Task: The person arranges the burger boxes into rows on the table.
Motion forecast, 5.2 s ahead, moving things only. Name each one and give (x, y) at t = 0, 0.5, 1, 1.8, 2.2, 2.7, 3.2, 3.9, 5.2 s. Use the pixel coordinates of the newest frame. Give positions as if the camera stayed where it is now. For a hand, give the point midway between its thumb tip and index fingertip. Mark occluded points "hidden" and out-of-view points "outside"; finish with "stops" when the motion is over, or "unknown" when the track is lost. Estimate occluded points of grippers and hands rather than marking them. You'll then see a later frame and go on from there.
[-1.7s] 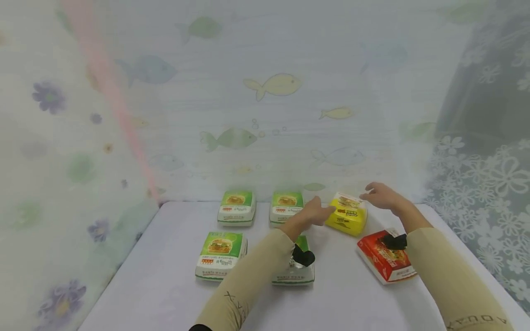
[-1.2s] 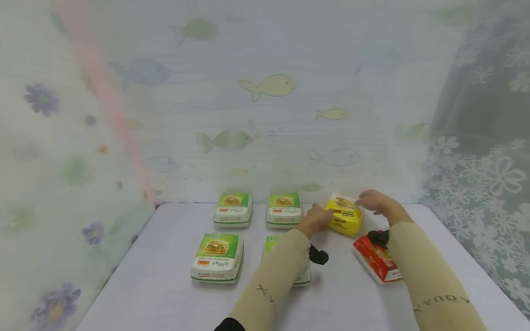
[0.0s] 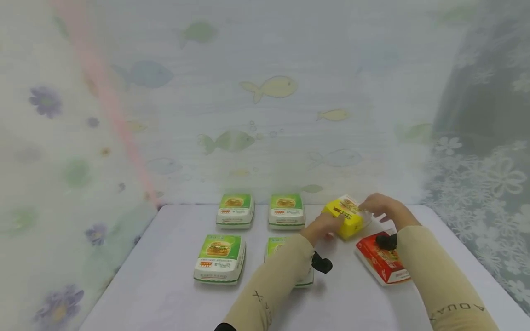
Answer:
left hand: (334, 219) (330, 217) (331, 219) (325, 220) (323, 214) (335, 225) (328, 218) (327, 215) (354, 245)
right hand: (360, 207) (362, 215) (360, 213) (359, 208) (361, 213) (357, 212) (356, 215) (355, 213) (385, 230)

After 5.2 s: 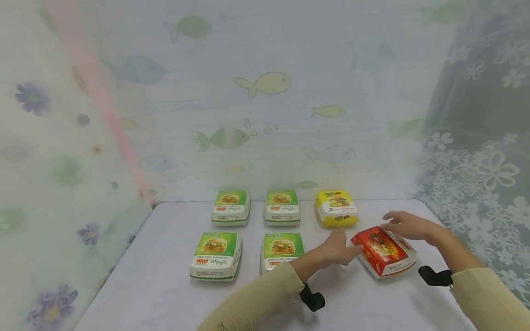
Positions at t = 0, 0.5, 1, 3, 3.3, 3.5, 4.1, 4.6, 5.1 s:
red burger box: (383, 252) (384, 252) (385, 252) (378, 256) (378, 255) (377, 255) (374, 255) (355, 253) hidden
left hand: (350, 241) (359, 246) (362, 247) (354, 246) (355, 250) (352, 249) (351, 249) (339, 245) unknown
right hand: (380, 224) (378, 227) (378, 228) (379, 235) (375, 235) (379, 238) (379, 240) (364, 241) unknown

